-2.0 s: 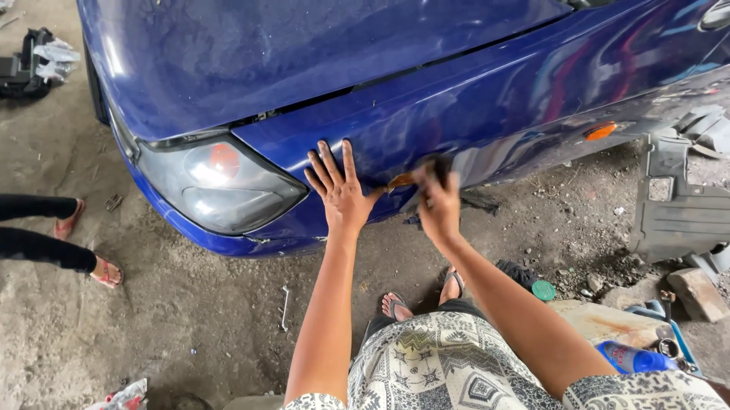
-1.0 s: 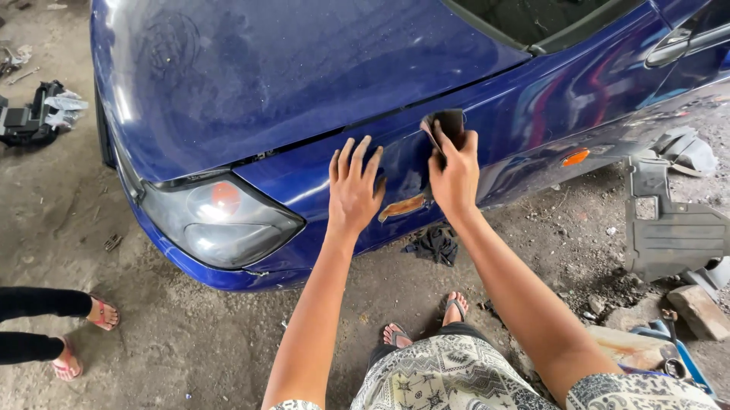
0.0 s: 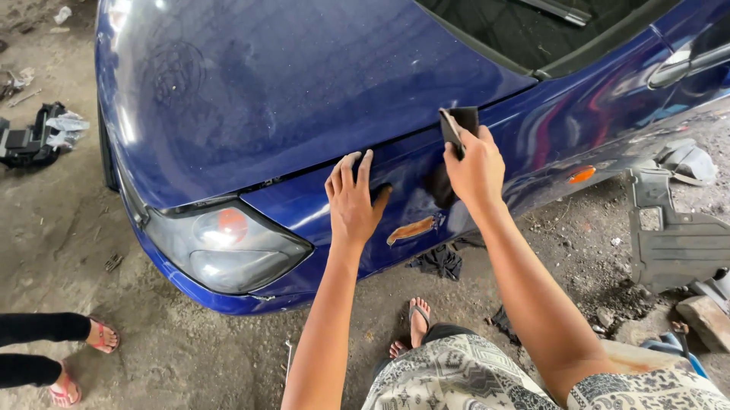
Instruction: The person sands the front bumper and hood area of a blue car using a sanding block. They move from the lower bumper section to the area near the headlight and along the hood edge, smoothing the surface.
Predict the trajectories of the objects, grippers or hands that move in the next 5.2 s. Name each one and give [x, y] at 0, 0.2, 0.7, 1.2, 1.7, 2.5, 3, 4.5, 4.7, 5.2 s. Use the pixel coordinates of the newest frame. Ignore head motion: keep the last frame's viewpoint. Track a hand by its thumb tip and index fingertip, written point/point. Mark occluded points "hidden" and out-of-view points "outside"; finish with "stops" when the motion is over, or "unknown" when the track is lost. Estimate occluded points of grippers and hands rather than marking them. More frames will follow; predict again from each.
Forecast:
folded black sandpaper block: [460, 128] [402, 149] [438, 101] [420, 102] [426, 123] [572, 93] [490, 175] [432, 241] [438, 241] [435, 232]
left hand: [387, 189]/[370, 154] [386, 180]/[371, 150] [376, 157]/[367, 126] [368, 151]/[360, 117] [367, 148]/[367, 122] [501, 128]/[502, 108] [457, 205]/[453, 176] [380, 244]/[360, 217] [410, 259]/[402, 267] [407, 248]/[403, 235]
right hand: [449, 147]/[451, 133] [403, 174]/[398, 162] [434, 126]/[434, 115] [408, 130]/[401, 113] [414, 146]/[411, 132] [556, 116]/[559, 93] [497, 190]/[491, 179] [416, 255]/[428, 230] [424, 257]/[436, 232] [424, 246]/[433, 222]

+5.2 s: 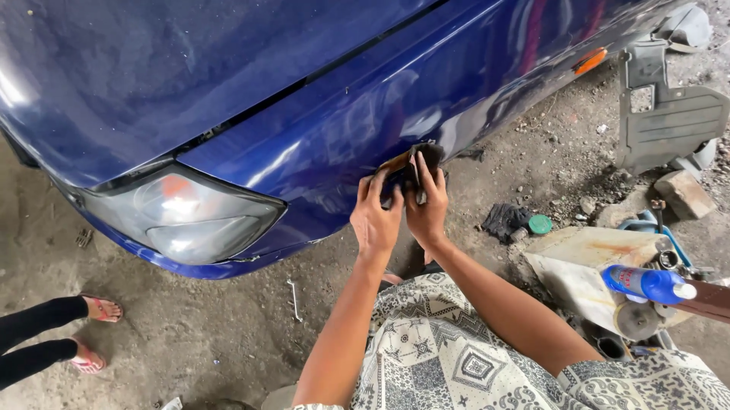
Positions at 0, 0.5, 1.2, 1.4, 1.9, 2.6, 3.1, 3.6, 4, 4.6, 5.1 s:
folded black sandpaper block: [425, 163] [433, 162] [408, 182] [424, 170] [411, 168] [415, 161] [379, 178] [422, 160] [424, 160] [410, 163] [378, 188]
left hand: [394, 187]/[388, 174] [368, 179]/[351, 152] [382, 175]/[346, 152] [386, 174]/[345, 152] [370, 187]/[348, 156] [369, 188]/[346, 158] [368, 193]/[346, 157] [371, 196]/[347, 157] [371, 196]/[347, 157] [366, 191]/[345, 159] [369, 191]/[341, 156]
right hand: [413, 180]/[421, 153] [415, 177]/[422, 157] [395, 199]/[403, 169] [412, 186]/[424, 154] [392, 183]/[407, 156] [394, 173]/[405, 148] [376, 198]/[371, 173] [405, 179]/[417, 154] [406, 179]/[423, 151] [391, 183]/[402, 154] [375, 202]/[365, 180]

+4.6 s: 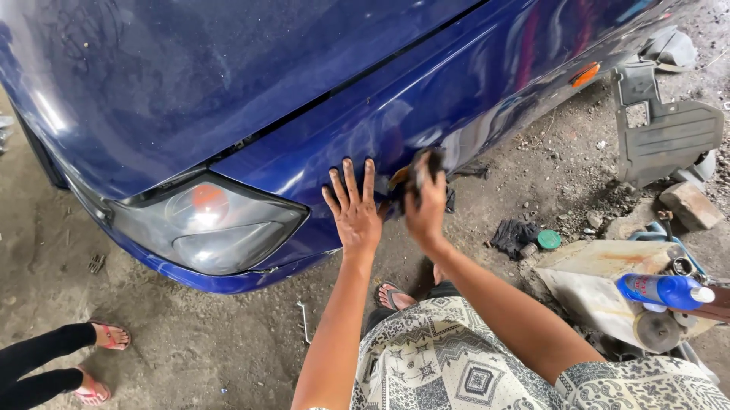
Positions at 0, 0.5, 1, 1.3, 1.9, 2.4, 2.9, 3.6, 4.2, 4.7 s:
folded black sandpaper block: [427, 167] [397, 191] [428, 170] [392, 190] [447, 160] [428, 164] [391, 187] [452, 154] [393, 161] [423, 148]
left hand: [384, 197]/[366, 164] [387, 195]/[362, 161] [386, 201]/[367, 164] [382, 195]/[367, 163] [387, 199]/[366, 162] [387, 197]/[365, 160] [384, 196]/[367, 163] [387, 200]/[367, 161] [353, 201]/[318, 178] [349, 204]/[315, 181]
right hand: [409, 187]/[419, 159] [394, 205]/[385, 182] [413, 185]/[424, 159] [393, 207]/[382, 185] [432, 173]/[436, 156] [413, 180]/[417, 157] [391, 207]/[380, 185] [434, 169]/[444, 145] [395, 180]/[391, 166] [412, 164]/[414, 138]

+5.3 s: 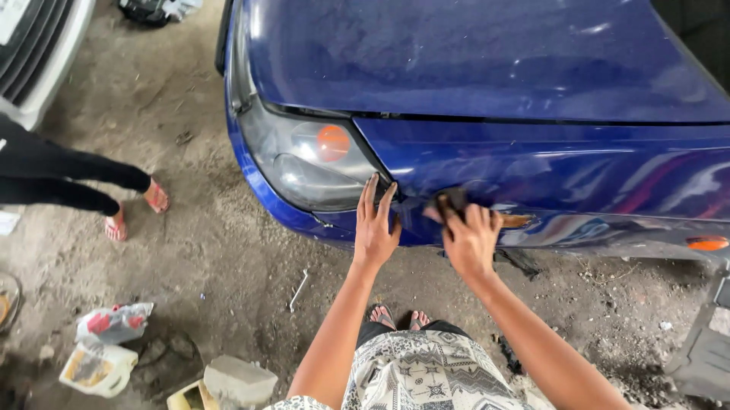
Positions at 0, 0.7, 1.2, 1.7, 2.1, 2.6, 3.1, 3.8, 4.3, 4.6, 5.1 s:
folded black sandpaper block: [448, 205] [382, 166] [353, 135] [332, 107] [334, 112] [333, 113] [341, 132] [335, 109] [342, 118] [338, 113] [345, 111]
left hand: [395, 214]/[394, 183] [346, 184]/[330, 149] [302, 173]/[293, 117] [304, 177]/[293, 120] [307, 168]/[293, 111] stops
right hand: [448, 224]/[443, 203] [383, 186]/[375, 174] [344, 152]/[342, 135] [322, 125]/[319, 107] [325, 134]/[323, 114] [323, 135]/[323, 115] [330, 153]/[333, 141] [327, 128]/[326, 111] [331, 139]/[334, 123] [328, 134]/[327, 115] [342, 136]/[339, 121]

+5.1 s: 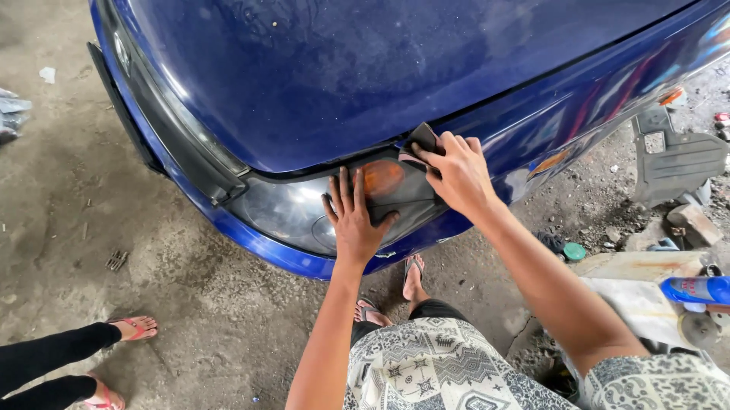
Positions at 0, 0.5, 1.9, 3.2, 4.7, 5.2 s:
folded black sandpaper block: [420, 143] [432, 157] [438, 156] [443, 141] [438, 135] [474, 119]
left hand: [398, 216]/[360, 170] [398, 217]/[370, 171] [424, 195]/[405, 152] [433, 194]/[414, 146] [442, 192]/[420, 146] [446, 190]/[420, 148]
right hand: [428, 168]/[420, 157] [443, 182]/[430, 172] [441, 183]/[434, 170] [445, 172]/[439, 157] [438, 166]/[433, 154] [471, 152]/[463, 136]

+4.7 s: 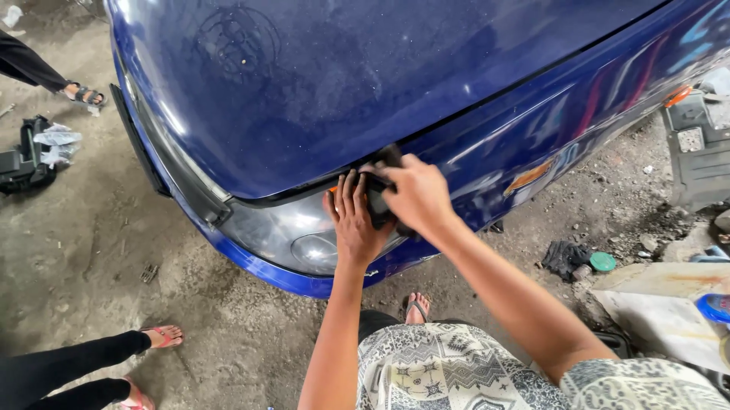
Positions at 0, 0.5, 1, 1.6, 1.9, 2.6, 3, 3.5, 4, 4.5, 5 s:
folded black sandpaper block: [386, 162] [418, 144] [398, 152] [371, 166] [374, 164] [472, 122] [451, 135] [484, 115] [539, 100] [530, 96] [503, 103]
left hand: [395, 216]/[364, 174] [399, 214]/[364, 176] [395, 216]/[363, 176] [394, 216]/[361, 179] [395, 214]/[362, 179] [398, 214]/[364, 175] [416, 200]/[379, 164] [419, 198]/[381, 163] [423, 198]/[382, 165] [422, 199]/[381, 165] [416, 200]/[375, 163]
right hand: [387, 191]/[383, 180] [418, 177]/[410, 161] [397, 181]/[393, 169] [374, 193]/[368, 182] [374, 192]/[369, 181] [465, 149]/[460, 133] [441, 166]/[437, 152] [473, 146]/[468, 134] [526, 122]/[525, 102] [519, 119]/[518, 101] [488, 127]/[486, 111]

